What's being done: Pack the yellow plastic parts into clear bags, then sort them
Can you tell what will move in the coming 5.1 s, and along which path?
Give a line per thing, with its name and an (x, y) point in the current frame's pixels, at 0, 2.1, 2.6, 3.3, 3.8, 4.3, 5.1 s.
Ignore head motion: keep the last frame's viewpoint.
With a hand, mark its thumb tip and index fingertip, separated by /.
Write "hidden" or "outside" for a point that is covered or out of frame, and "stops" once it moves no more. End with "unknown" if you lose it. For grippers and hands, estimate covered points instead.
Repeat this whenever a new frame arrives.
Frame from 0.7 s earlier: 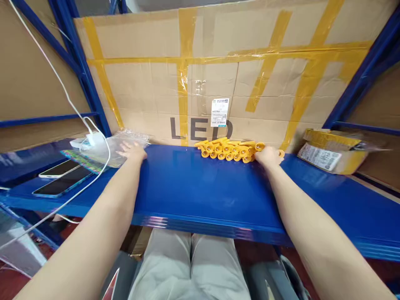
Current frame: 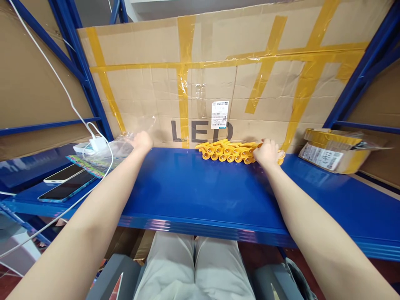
clear plastic bag with colorful header: hidden (172, 159) (169, 160) (167, 158) (176, 158) (182, 159) (198, 161)
yellow plastic part: hidden (205, 150) (204, 165) (202, 163) (202, 165) (197, 165) (197, 162)
right hand: (259, 149)/(260, 142) (211, 155)/(210, 147) (214, 170)/(210, 163) (209, 168)/(208, 164) (205, 167)/(202, 163) (206, 171)/(206, 168) (204, 166)/(206, 165)

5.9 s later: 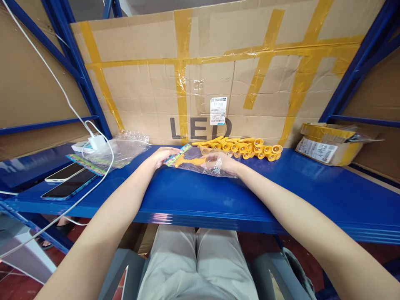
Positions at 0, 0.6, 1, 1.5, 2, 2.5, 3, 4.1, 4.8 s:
clear plastic bag with colorful header: (201, 162) (196, 163) (175, 158) (175, 157) (176, 158) (177, 158) (179, 160) (190, 166) (193, 166)
yellow plastic part: (191, 162) (183, 164) (167, 163) stops
yellow plastic part: hidden hidden hidden hidden (205, 144) (206, 137) (201, 158) (194, 163) (193, 161)
left hand: (181, 154)/(181, 151) (179, 156)/(182, 150) (159, 158)/(157, 149) (166, 152)/(161, 144) (168, 152)/(163, 147) (168, 153)/(166, 148) (171, 154)/(170, 150) (188, 158)/(185, 153) (191, 158)/(188, 153)
right hand: (200, 167)/(198, 160) (200, 169)/(196, 163) (217, 150)/(214, 149) (209, 150)/(207, 151) (202, 153)/(201, 151) (213, 138)/(212, 134) (209, 160)/(207, 154) (201, 170)/(198, 160) (199, 166)/(193, 158)

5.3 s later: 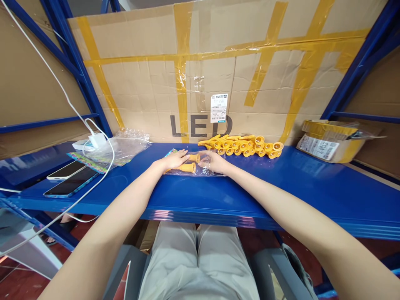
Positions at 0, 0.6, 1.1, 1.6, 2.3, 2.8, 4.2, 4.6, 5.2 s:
clear plastic bag with colorful header: (193, 164) (191, 164) (189, 163) (180, 157) (180, 157) (181, 156) (180, 159) (181, 159) (184, 160)
yellow plastic part: (193, 157) (175, 154) stops
yellow plastic part: hidden hidden hidden hidden hidden (213, 146) (206, 158) (210, 161) (204, 160)
left hand: (190, 155)/(187, 150) (189, 155)/(187, 151) (188, 154)/(186, 151) (171, 151)/(169, 148) (171, 151)/(169, 148) (171, 151)/(169, 149) (175, 152)/(172, 149) stops
right hand: (198, 164)/(196, 154) (194, 171)/(193, 171) (194, 172)/(190, 169) (208, 150)/(205, 151) (212, 151)/(207, 148) (210, 152)/(209, 150) (203, 163)/(201, 157) (214, 166)/(215, 164) (209, 161)/(212, 164)

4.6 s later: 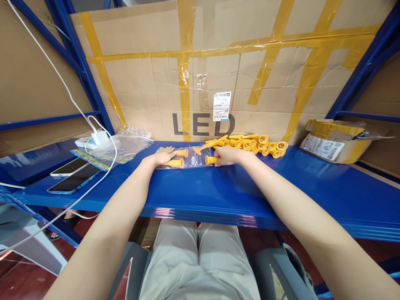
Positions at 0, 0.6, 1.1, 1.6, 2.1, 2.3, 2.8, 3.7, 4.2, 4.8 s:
clear plastic bag with colorful header: (183, 157) (186, 159) (188, 162) (188, 162) (187, 159) (186, 159) (186, 158) (173, 153) (184, 156) (188, 159)
yellow plastic part: (214, 160) (208, 159) (206, 156) (201, 154) (197, 151) (196, 150) (180, 149) (180, 149) (180, 149) hidden
yellow plastic part: hidden hidden hidden hidden hidden hidden hidden (206, 153) (214, 141) (206, 159)
left hand: (177, 151)/(174, 147) (178, 151)/(177, 148) (183, 151)/(181, 150) (184, 150)/(185, 150) (180, 143)/(181, 144) (181, 143)/(181, 144) (179, 148)/(178, 146) (170, 148)/(163, 143) (179, 150)/(173, 144) (178, 146)/(174, 143)
right hand: (216, 165)/(217, 163) (211, 160)/(214, 163) (209, 158)/(210, 159) (202, 158)/(205, 158) (201, 157)/(197, 154) (199, 158)/(194, 152) (206, 152)/(200, 151) (201, 145)/(203, 148) (221, 147)/(216, 140) (213, 162)/(210, 161)

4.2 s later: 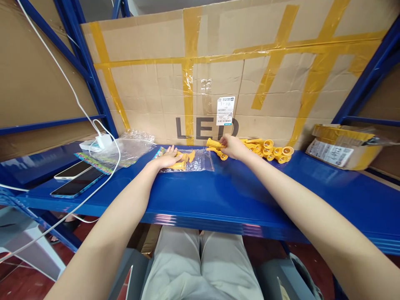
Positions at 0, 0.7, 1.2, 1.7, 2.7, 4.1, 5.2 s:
yellow plastic part: (217, 145) (211, 164) (205, 164) (201, 167) (188, 164) stops
yellow plastic part: hidden hidden hidden hidden (222, 147) (215, 141) (233, 162)
left hand: (182, 154)/(176, 148) (181, 150)/(177, 147) (183, 149)/(180, 147) (182, 145)/(181, 146) (169, 148)/(168, 146) stops
right hand: (225, 151)/(219, 145) (217, 167)/(214, 165) (205, 165)/(204, 164) (202, 172)/(200, 165) (228, 148)/(221, 143) (217, 149)/(216, 143) (214, 164)/(214, 161)

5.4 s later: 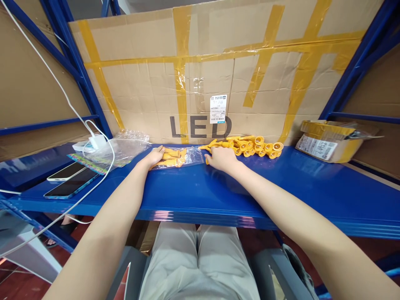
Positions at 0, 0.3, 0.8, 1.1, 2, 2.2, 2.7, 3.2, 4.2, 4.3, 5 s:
clear plastic bag with colorful header: (178, 157) (178, 157) (180, 158) (182, 161) (186, 162) stops
yellow plastic part: (216, 160) (216, 160) (213, 154) (207, 160) (201, 159) (200, 158) (198, 161) (193, 161) (189, 157) stops
left hand: (165, 148)/(164, 146) (164, 148)/(165, 146) (167, 148)/(168, 146) (173, 149)/(172, 146) (177, 147)/(178, 148) (178, 145)/(183, 152) (184, 150)/(181, 147) stops
right hand: (208, 155)/(213, 153) (226, 162)/(220, 159) (222, 158)/(219, 157) (216, 162)/(212, 163) (203, 162)/(203, 163) (201, 163)/(201, 163) (195, 167)/(200, 168) (204, 168)/(205, 167) (196, 165)/(197, 157) (196, 165)/(198, 157) (197, 160)/(200, 157)

